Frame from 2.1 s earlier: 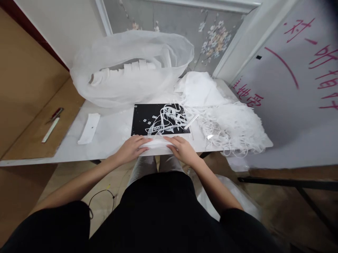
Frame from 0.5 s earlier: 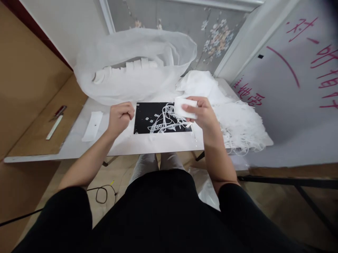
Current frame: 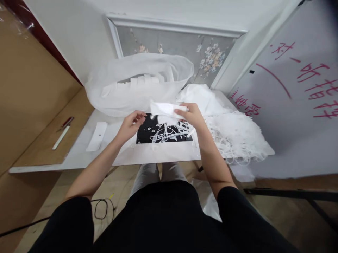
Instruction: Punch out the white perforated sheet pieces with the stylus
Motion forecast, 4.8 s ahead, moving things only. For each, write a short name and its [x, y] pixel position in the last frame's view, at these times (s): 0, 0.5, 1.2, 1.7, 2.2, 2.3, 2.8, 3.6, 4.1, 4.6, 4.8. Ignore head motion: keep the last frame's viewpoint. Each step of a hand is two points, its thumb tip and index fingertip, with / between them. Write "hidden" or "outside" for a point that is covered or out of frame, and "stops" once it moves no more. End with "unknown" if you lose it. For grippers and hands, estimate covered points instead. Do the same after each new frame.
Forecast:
stack of white strips: [168, 110] [169, 126] [173, 140] [165, 156] [164, 153] [164, 154] [164, 151] [165, 149] [163, 148] [163, 150] [162, 151]
left hand: [144, 119]/[145, 120] [156, 123]/[153, 111] [163, 144]/[168, 132] [154, 160]/[158, 152] [153, 157]/[158, 147] [153, 157]/[158, 146] [155, 154]/[158, 141] [157, 152]/[159, 139] [150, 147]/[149, 148] stops
right hand: [176, 108]/[177, 110] [170, 124]/[171, 124] [184, 138]/[181, 137] [176, 159]/[171, 151] [175, 157]/[171, 147] [175, 157]/[170, 147] [172, 155]/[173, 142] [174, 154]/[182, 135] [176, 153]/[176, 141] stops

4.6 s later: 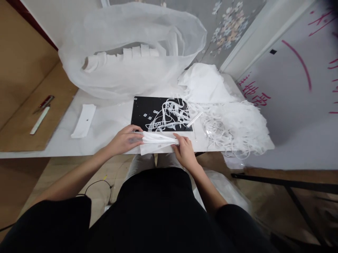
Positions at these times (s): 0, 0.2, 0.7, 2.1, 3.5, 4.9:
stack of white strips: [159, 141] [158, 142] [157, 142] [159, 141] [168, 152] [172, 168]
left hand: [143, 141]/[145, 138] [145, 141]/[147, 138] [143, 140]/[142, 141] [145, 135]/[142, 137] [142, 158]/[160, 159] [134, 167]/[132, 152]
right hand: [174, 145]/[173, 133] [174, 146]/[173, 134] [174, 146]/[172, 136] [179, 139]/[178, 131] [193, 148]/[190, 138] [205, 168]/[207, 154]

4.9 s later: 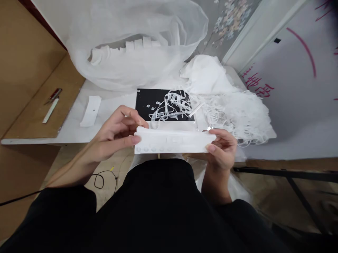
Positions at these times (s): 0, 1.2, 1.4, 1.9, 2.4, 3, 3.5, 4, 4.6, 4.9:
stack of white strips: [174, 141] [161, 130] [161, 129] [160, 129] [161, 128] [160, 128] [160, 131] [153, 122] [87, 113] [90, 115]
single white printed strip: hidden hidden hidden hidden hidden [145, 94] [139, 97] stops
left hand: [141, 138]/[138, 124] [145, 127]/[149, 130] [148, 126]/[148, 129] [149, 125]/[150, 130] [150, 126]/[151, 129] [151, 123]/[156, 110] [150, 131]/[156, 126] [139, 123]/[141, 123] [82, 113]/[86, 115] [87, 117]/[87, 121]
right hand: [205, 143]/[206, 132] [174, 134]/[172, 128] [174, 134]/[173, 127] [174, 133]/[173, 126] [175, 134]/[170, 128] [175, 134]/[170, 129] [176, 134]/[171, 127] [163, 115]/[166, 109] [90, 93]/[87, 95] [94, 98]/[90, 98]

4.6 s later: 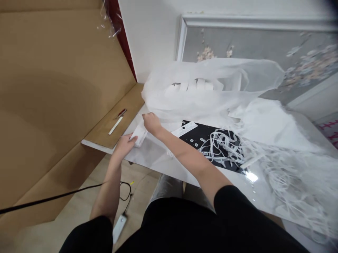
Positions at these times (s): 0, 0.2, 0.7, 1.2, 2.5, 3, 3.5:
single white printed strip: [184, 129] [184, 129] [184, 129] [183, 126] [136, 123] [131, 127] [125, 133]
left hand: [139, 135]/[139, 136] [140, 139]/[137, 140] [142, 141]/[135, 131] [181, 144]/[177, 122] [147, 124]/[137, 127] unknown
right hand: [148, 119]/[144, 119] [149, 123]/[145, 122] [157, 131]/[159, 121] [184, 129]/[183, 129] [203, 126]/[200, 124] [208, 124]/[205, 122] [223, 150]/[232, 139]

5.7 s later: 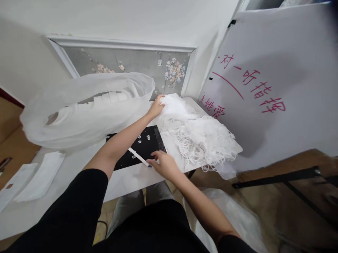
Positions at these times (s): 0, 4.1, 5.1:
white stylus: [138, 157] [189, 187] [191, 184]
left hand: [165, 105]/[166, 99] [106, 214]/[121, 189] [104, 172]/[103, 179]
right hand: [148, 159]/[151, 155] [180, 188]/[178, 178] [185, 176]/[187, 178]

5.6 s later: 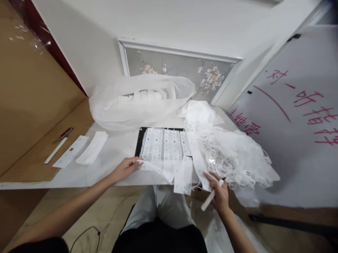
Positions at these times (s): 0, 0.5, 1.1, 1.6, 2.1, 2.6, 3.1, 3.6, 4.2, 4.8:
white stylus: [212, 195] [222, 166] [233, 132] [186, 138] [196, 135] [198, 128] [194, 128] [194, 129] [192, 113] [156, 121]
white perforated sheet: [169, 155] [172, 113] [170, 158] [168, 159] [170, 161] [168, 161] [167, 159] [167, 160] [171, 155] [167, 158]
left hand: [142, 160]/[144, 162] [139, 79]/[139, 85] [144, 110]/[144, 109] [144, 132]/[151, 128] [163, 131]/[167, 128] [182, 123]/[183, 124] [181, 122]/[181, 123] [181, 127]/[180, 125] [159, 167]/[164, 150] [155, 150]/[153, 149]

